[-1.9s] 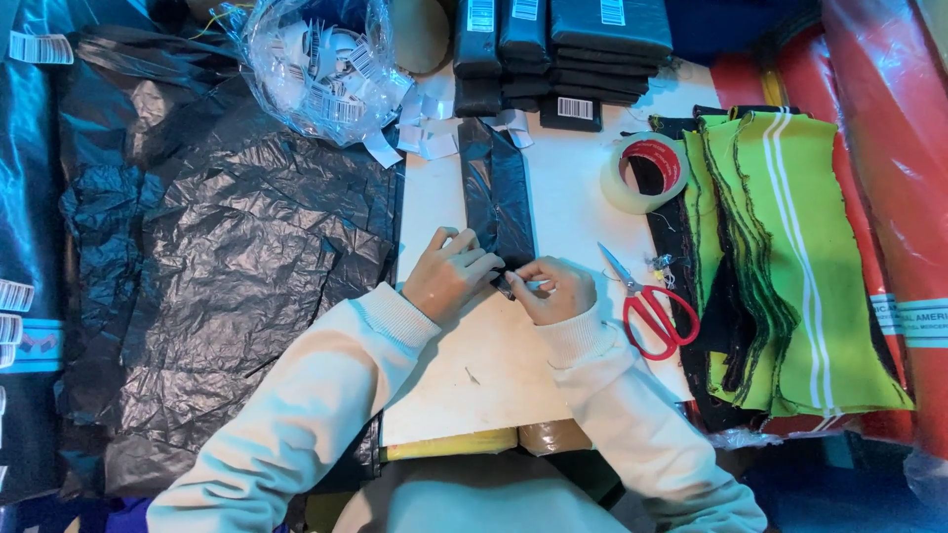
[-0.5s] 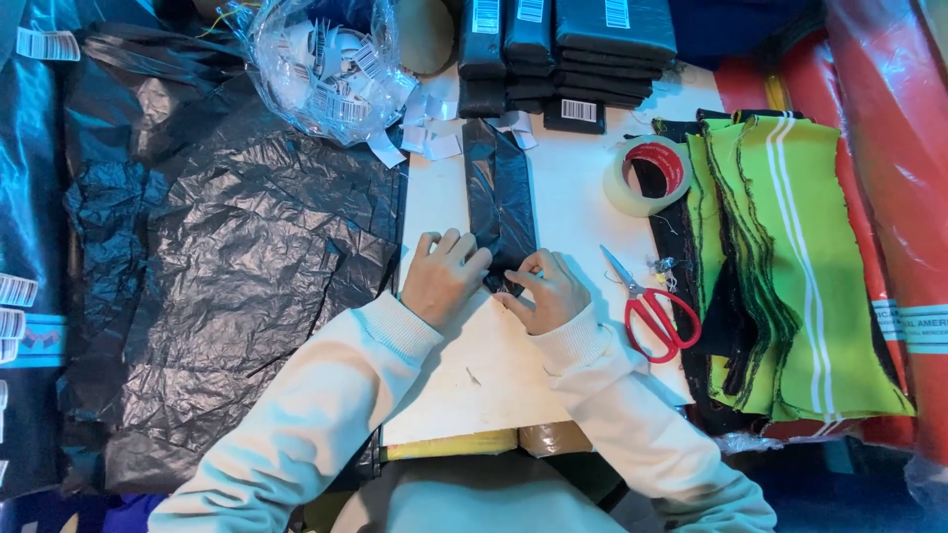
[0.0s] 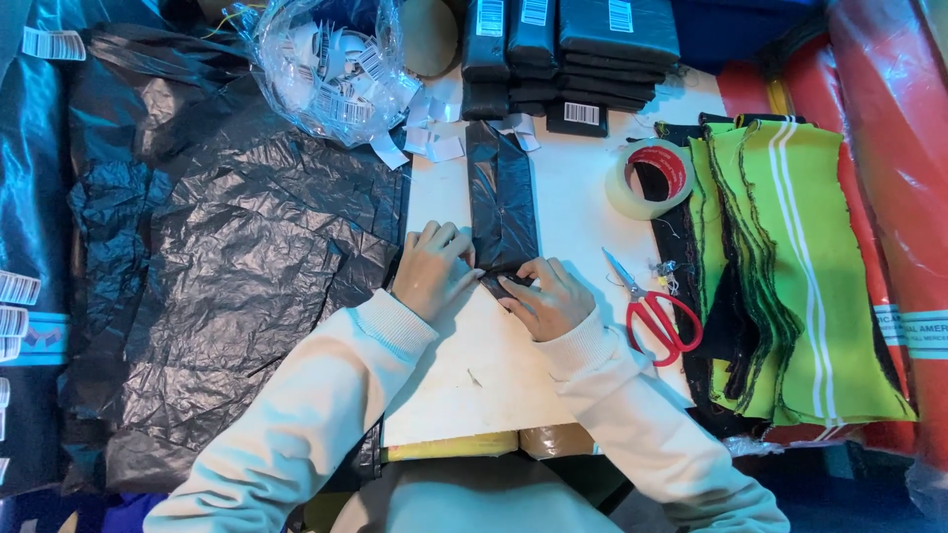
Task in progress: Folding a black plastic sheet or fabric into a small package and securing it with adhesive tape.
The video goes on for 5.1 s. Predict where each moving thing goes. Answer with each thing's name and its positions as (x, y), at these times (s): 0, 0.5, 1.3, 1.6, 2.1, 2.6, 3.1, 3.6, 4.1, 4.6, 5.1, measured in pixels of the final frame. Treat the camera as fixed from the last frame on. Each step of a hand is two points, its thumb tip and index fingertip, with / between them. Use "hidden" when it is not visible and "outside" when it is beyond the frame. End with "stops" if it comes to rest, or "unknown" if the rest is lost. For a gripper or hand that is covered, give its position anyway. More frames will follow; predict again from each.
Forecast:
left hand: (477, 270)/(466, 262) (490, 285)/(475, 287) (505, 267)/(503, 267) (492, 262)/(487, 260) (493, 277)/(486, 255) (503, 247)/(493, 244) (505, 240)/(496, 244) (504, 238)/(497, 240) (509, 246)/(504, 249) stops
right hand: (505, 302)/(507, 287) (508, 322)/(512, 288) (524, 269)/(528, 271) (519, 252)/(526, 258) (517, 244)/(519, 241) (524, 242)/(524, 239) (520, 239)/(521, 235) (541, 238)/(547, 246) (535, 265)/(543, 264) (536, 268)/(549, 266) (546, 264)/(540, 273)

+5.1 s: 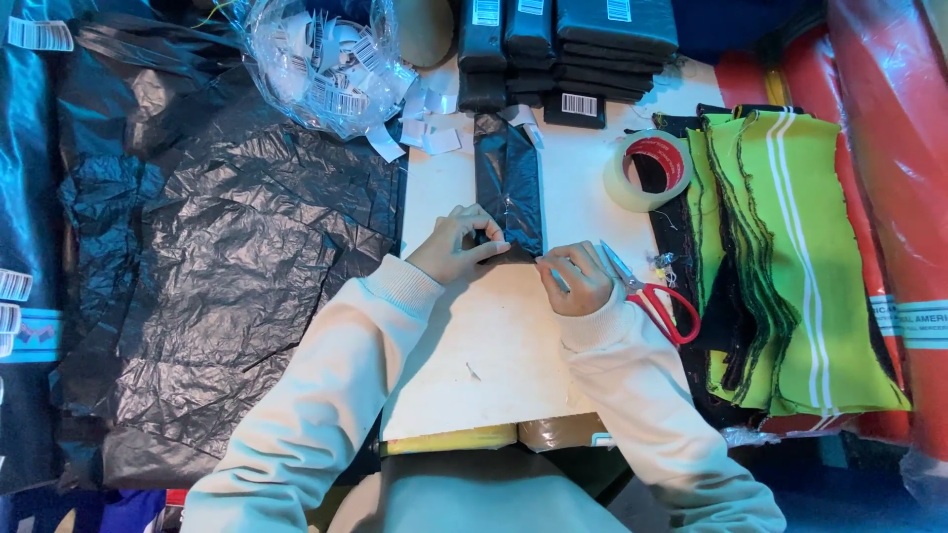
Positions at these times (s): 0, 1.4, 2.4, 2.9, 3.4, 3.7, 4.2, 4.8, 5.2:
left hand: (506, 242)/(498, 248) (501, 231)/(496, 232) (494, 220)/(489, 221) (477, 269)/(464, 261) (476, 259)/(467, 264) (486, 263)/(469, 260) (478, 264)/(470, 269) (486, 267)/(473, 262) (471, 254)/(465, 260)
right hand: (543, 258)/(538, 266) (507, 172)/(500, 152) (513, 221)/(513, 225) (514, 222)/(513, 227) (512, 229)/(510, 233) (514, 228)/(510, 231) (511, 234)/(509, 235) (511, 231)/(508, 235) (513, 228)/(509, 226)

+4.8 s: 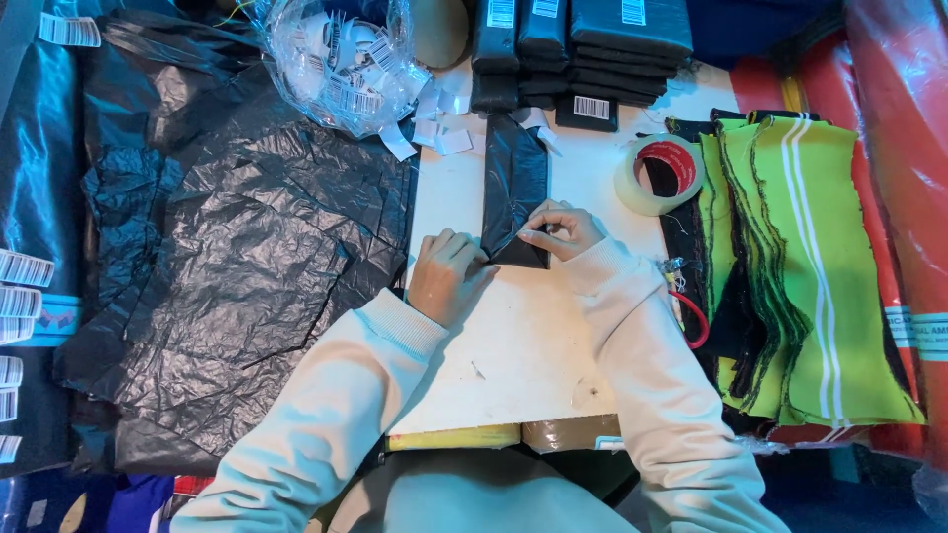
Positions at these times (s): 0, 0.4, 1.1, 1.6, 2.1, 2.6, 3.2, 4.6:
black plastic-wrapped package: (517, 191) (517, 190) (519, 189) (520, 190) (511, 205) (505, 225) (501, 254) (507, 246)
left hand: (495, 267)/(482, 261) (481, 254)/(474, 259) (499, 266)/(502, 249) (525, 294)/(528, 249) (514, 322)/(514, 272) (506, 334)/(501, 281) (470, 359)/(475, 301) (450, 338)/(472, 295)
right hand: (521, 231)/(518, 235) (523, 228)/(519, 227) (519, 224)/(516, 223) (533, 216)/(528, 210) (518, 248)/(510, 223) (529, 218)/(528, 181) (526, 260)/(532, 197) (477, 308)/(493, 251)

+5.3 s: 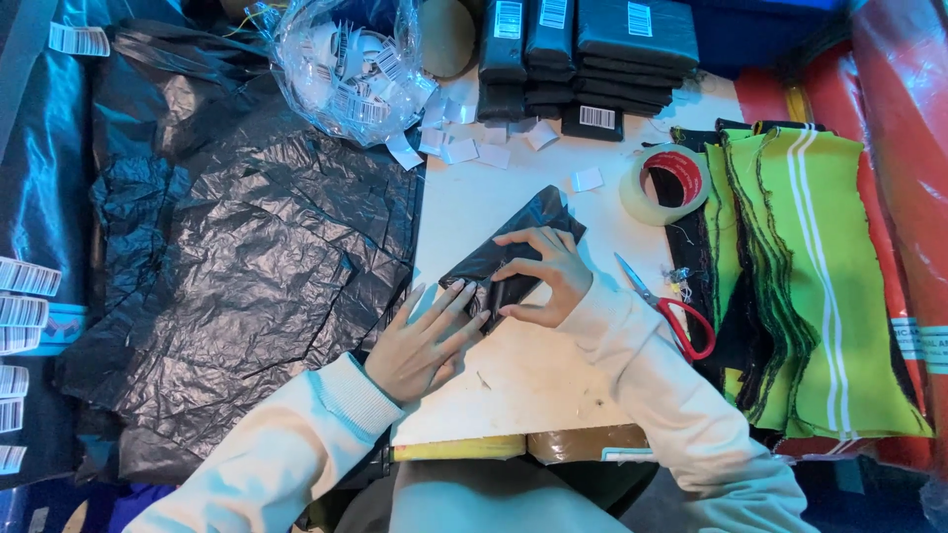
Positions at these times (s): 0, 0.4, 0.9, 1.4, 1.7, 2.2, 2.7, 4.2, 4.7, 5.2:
left hand: (459, 352)/(487, 310) (463, 357)/(476, 320) (453, 359)/(455, 334) (455, 358)/(458, 329) (461, 353)/(479, 310) (469, 356)/(480, 320) (469, 355)/(474, 325) (476, 361)/(481, 328) (470, 351)/(478, 326) (469, 352)/(473, 329)
right hand: (500, 311)/(495, 279) (484, 318)/(467, 275) (483, 324)/(451, 281) (483, 333)/(426, 276) (477, 303)/(438, 247) (518, 244)/(511, 206) (525, 229)/(519, 205) (540, 240)/(534, 212) (644, 293)/(655, 268) (695, 181)/(719, 152)

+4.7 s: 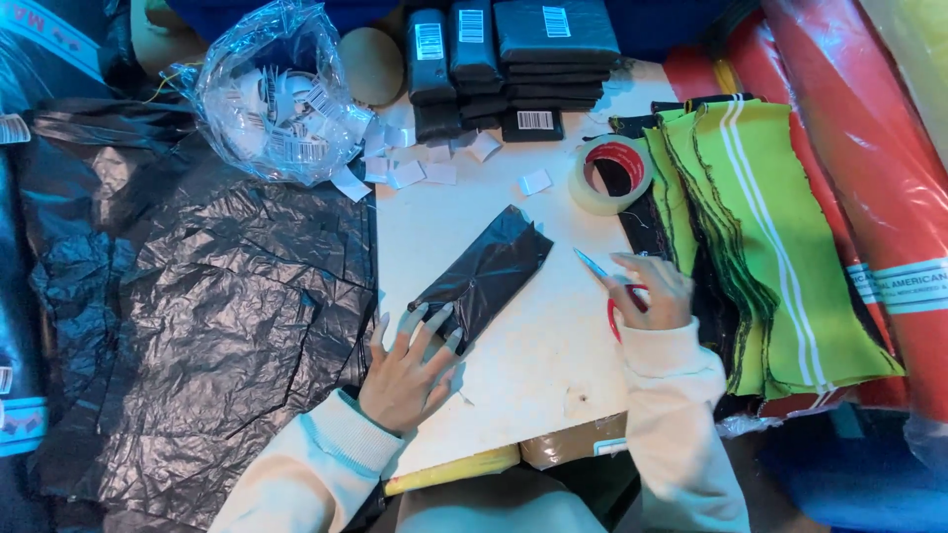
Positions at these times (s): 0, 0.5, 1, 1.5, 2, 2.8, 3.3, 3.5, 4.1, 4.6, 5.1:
roll of clear tape: (610, 175) (608, 175) (580, 215) (566, 201) stops
red-handled scissors: (618, 295) (618, 295) (618, 295) (622, 306) (624, 314) (667, 280) (637, 251) (635, 250) (633, 250) (625, 259) (616, 266)
right hand: (605, 286)/(611, 260) (633, 170)/(651, 139) (599, 245)/(619, 197) (557, 258)/(562, 233) (634, 346)/(653, 306) (685, 261)/(635, 289) (645, 234)/(609, 275) (637, 233)/(608, 274) (633, 233)/(619, 274) (620, 277)/(646, 264) (621, 210)/(624, 202)

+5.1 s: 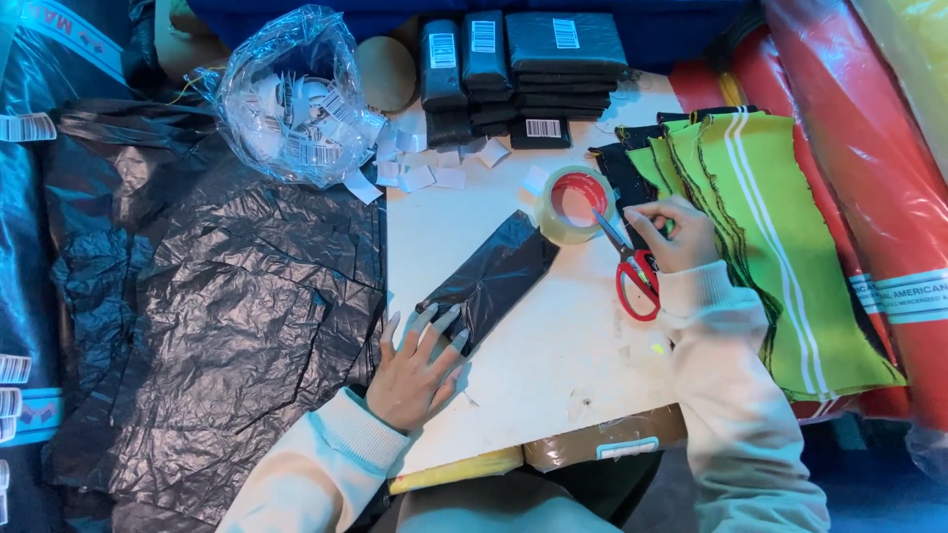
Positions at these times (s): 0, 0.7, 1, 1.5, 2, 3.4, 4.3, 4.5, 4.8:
black plastic-wrapped package: (489, 281) (490, 282) (490, 281) (483, 282) (483, 280) (478, 286) (485, 341) (486, 341) (484, 332)
left hand: (453, 372)/(455, 350) (451, 372)/(458, 346) (452, 370)/(457, 344) (454, 368)/(453, 350) (450, 366)/(456, 344) (453, 335)/(429, 298) (492, 305)/(491, 288) (493, 303)/(492, 283) (495, 301)/(481, 263)
right hand: (630, 216)/(633, 209) (616, 199)/(608, 202) (585, 216)/(583, 216) (471, 297)/(473, 302) (462, 300)/(472, 303) (485, 324)/(491, 288) (496, 317)/(515, 290) (497, 317)/(514, 285) (498, 312)/(517, 278)

